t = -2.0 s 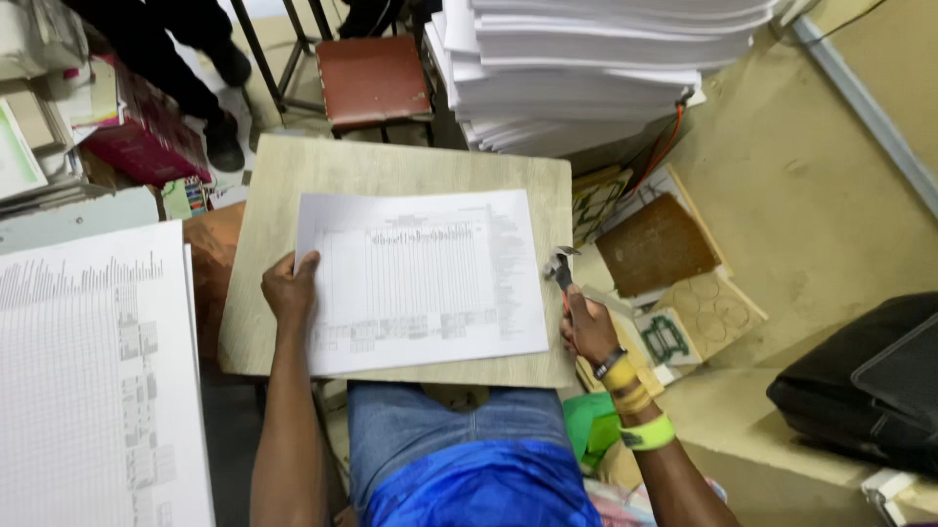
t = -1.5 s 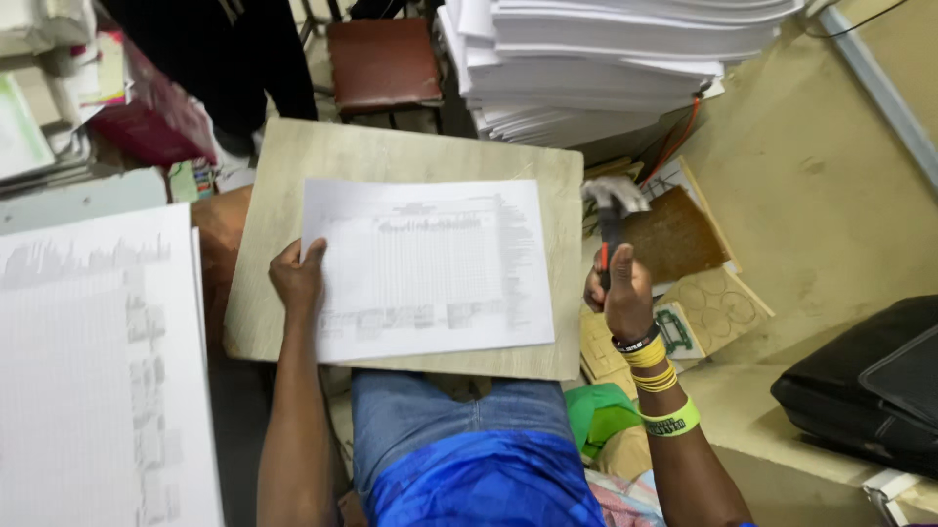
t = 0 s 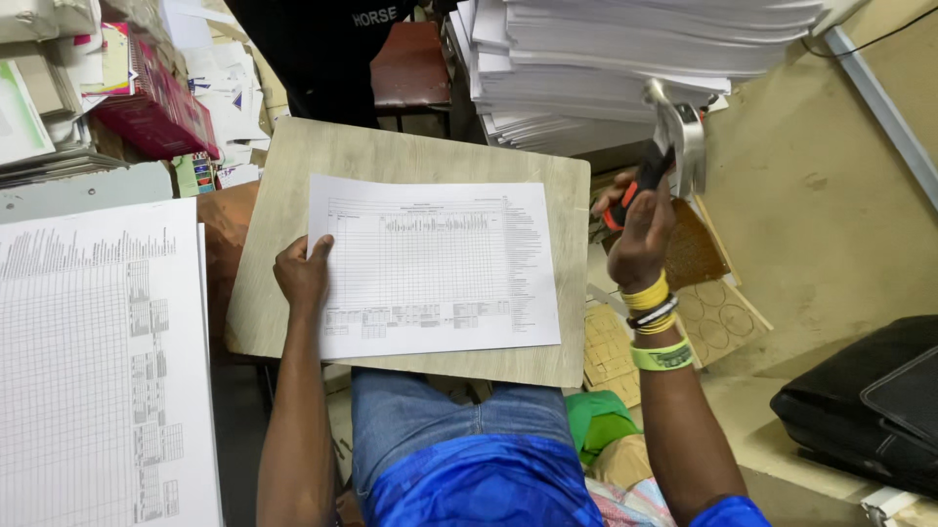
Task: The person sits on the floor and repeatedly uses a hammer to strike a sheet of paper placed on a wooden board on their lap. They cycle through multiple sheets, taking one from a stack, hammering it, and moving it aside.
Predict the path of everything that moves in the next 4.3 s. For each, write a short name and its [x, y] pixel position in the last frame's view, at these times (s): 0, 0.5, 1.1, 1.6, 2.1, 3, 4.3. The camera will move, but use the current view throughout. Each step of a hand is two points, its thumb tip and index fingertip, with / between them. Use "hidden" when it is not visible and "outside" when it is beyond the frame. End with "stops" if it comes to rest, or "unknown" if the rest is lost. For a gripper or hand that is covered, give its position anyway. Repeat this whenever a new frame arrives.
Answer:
claw hammer with black and orange handle: [655, 164] [586, 196] [590, 268] [684, 300] [570, 337] [564, 215] [549, 257]
printed form sheets: [432, 266] [431, 266] [436, 268] [435, 264] [432, 264] [435, 263] [108, 311]
left hand: [328, 242]/[321, 238] [327, 241]/[323, 237] [330, 240]/[323, 237] [327, 241]/[322, 238] [328, 235]/[321, 233] [329, 236]/[322, 236] [80, 462]/[32, 489]
right hand: [659, 202]/[622, 187] [565, 247]/[565, 237] [608, 297]/[590, 329] [691, 340]/[643, 341] [576, 361]/[578, 391] [566, 226]/[561, 268] [558, 278]/[548, 301]

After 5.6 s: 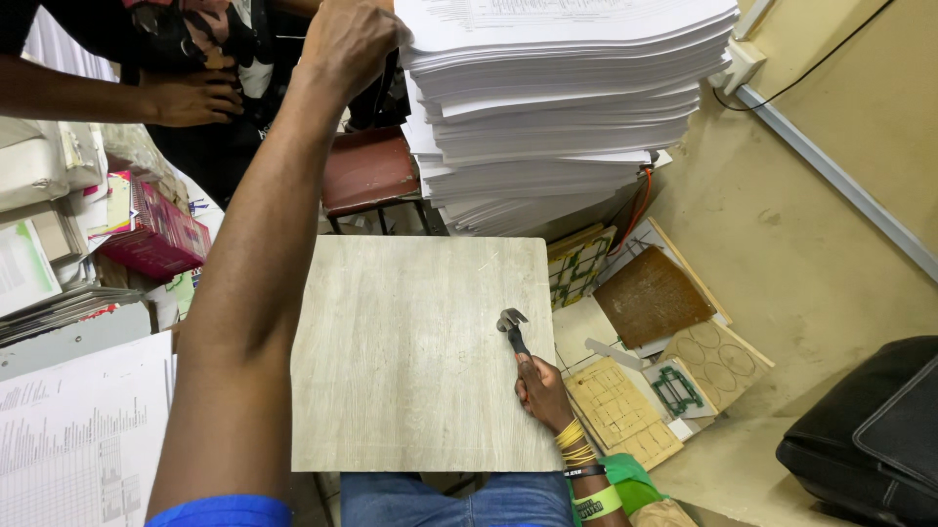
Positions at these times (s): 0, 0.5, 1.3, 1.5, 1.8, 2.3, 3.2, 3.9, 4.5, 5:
claw hammer with black and orange handle: [516, 337] [517, 341] [654, 395] [663, 422] [575, 383] [602, 411] [531, 340] [532, 243] [503, 284] [531, 333]
printed form sheets: [564, 18] [548, 60] [415, 355] [408, 359] [407, 355] [408, 354] [408, 357] [408, 359] [409, 353] [407, 349]
left hand: [382, 22]/[411, 34] [479, 127]/[522, 88] [320, 361]/[317, 358] [315, 354]/[311, 351] [312, 356]/[314, 363] [315, 352]/[316, 357] [314, 349]/[316, 357] [315, 356]/[311, 364] [318, 349]/[314, 358] [315, 348]/[315, 353]
right hand: [522, 365]/[524, 388] [523, 369]/[525, 392] [653, 448]/[627, 439] [657, 470]/[632, 452] [591, 416]/[568, 437] [607, 442]/[573, 448] [540, 355]/[537, 386] [548, 267]/[531, 288] [511, 291]/[505, 323] [534, 352]/[546, 373]

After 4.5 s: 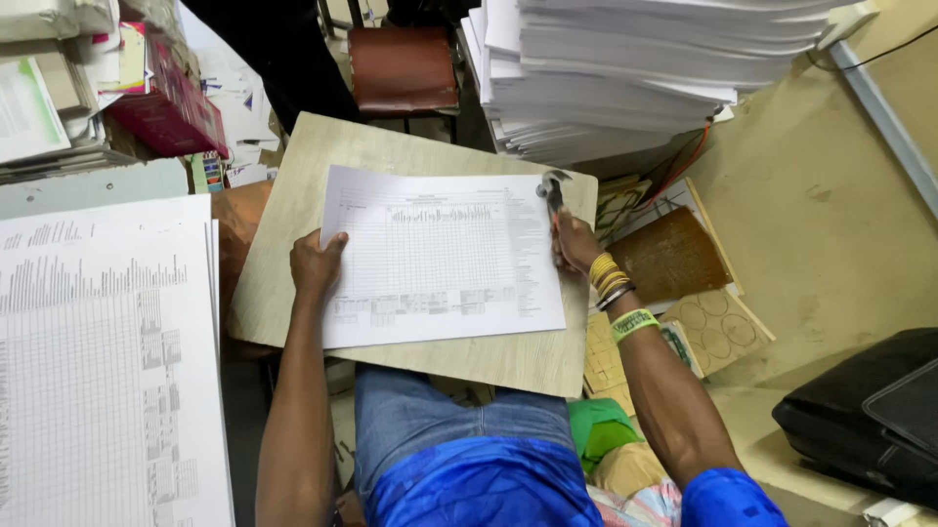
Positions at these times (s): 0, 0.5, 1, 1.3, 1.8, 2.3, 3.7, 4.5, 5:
claw hammer with black and orange handle: [554, 199] [572, 255] [602, 253] [577, 320] [619, 278] [608, 236] [630, 152] [643, 224] [602, 308]
right hand: [562, 207]/[548, 240] [574, 273]/[579, 296] [619, 271]/[601, 298] [581, 345]/[582, 366] [637, 302]/[615, 332] [618, 264]/[592, 286] [623, 198]/[588, 203] [644, 245]/[606, 257] [582, 343]/[586, 335]

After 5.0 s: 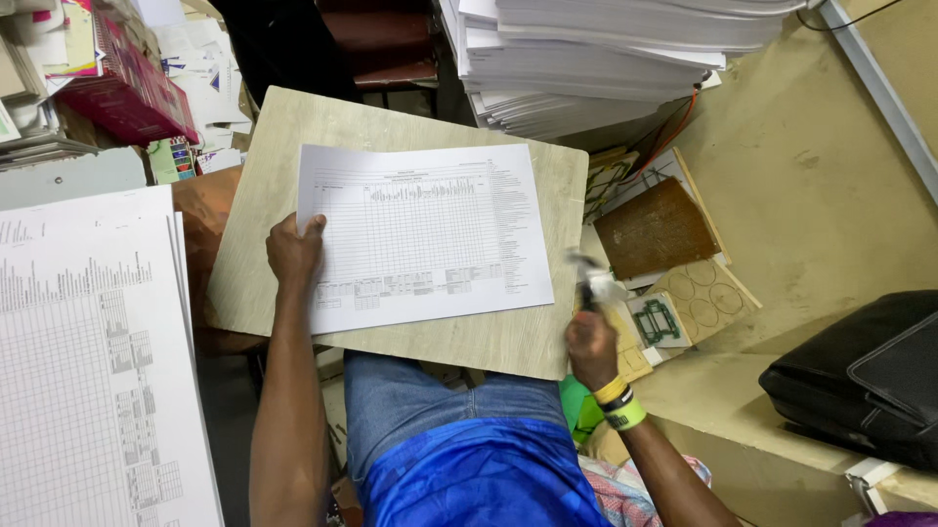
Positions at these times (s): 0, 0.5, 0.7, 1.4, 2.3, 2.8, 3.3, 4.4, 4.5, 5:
claw hammer with black and orange handle: [589, 293] [559, 228] [598, 179] [566, 305] [543, 175] [548, 230] [530, 245] [577, 265] [576, 267] [628, 281]
printed form sheets: [425, 237] [425, 234] [430, 229] [422, 236] [424, 233] [128, 278] hidden [20, 349] stops
left hand: [324, 218]/[319, 221] [328, 219]/[319, 220] [327, 220]/[318, 221] [327, 217]/[317, 218] [323, 217]/[313, 216] [89, 422]/[64, 416] unknown
right hand: [570, 329]/[574, 320] [562, 250]/[562, 274] [607, 208]/[582, 233] [565, 329]/[572, 346] [544, 205]/[545, 210] [557, 241]/[548, 267] [542, 266]/[534, 292] [578, 293]/[572, 315] [579, 297]/[572, 317] [631, 310]/[614, 329]

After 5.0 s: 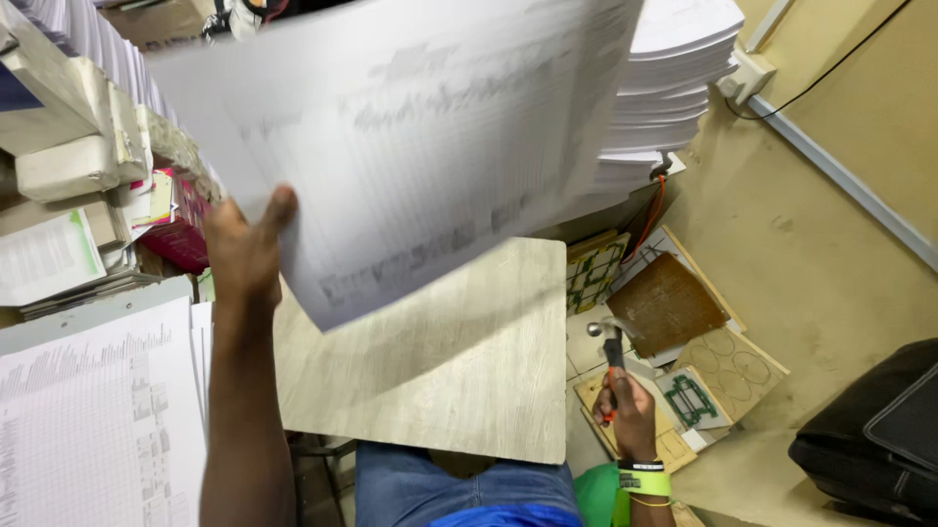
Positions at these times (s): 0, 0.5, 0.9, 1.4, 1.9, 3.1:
claw hammer with black and orange handle: [613, 351] [607, 375] [561, 367] [589, 335] [628, 370] [578, 235]
printed form sheets: [410, 146] [418, 346] stops
left hand: [297, 200]/[283, 228] [331, 351]/[328, 347] [330, 343]/[331, 352] stops
right hand: [619, 380]/[609, 400] [614, 405]/[598, 417] [571, 394]/[571, 410] [600, 378]/[587, 393] [599, 389]/[582, 399] [584, 278]/[560, 289]

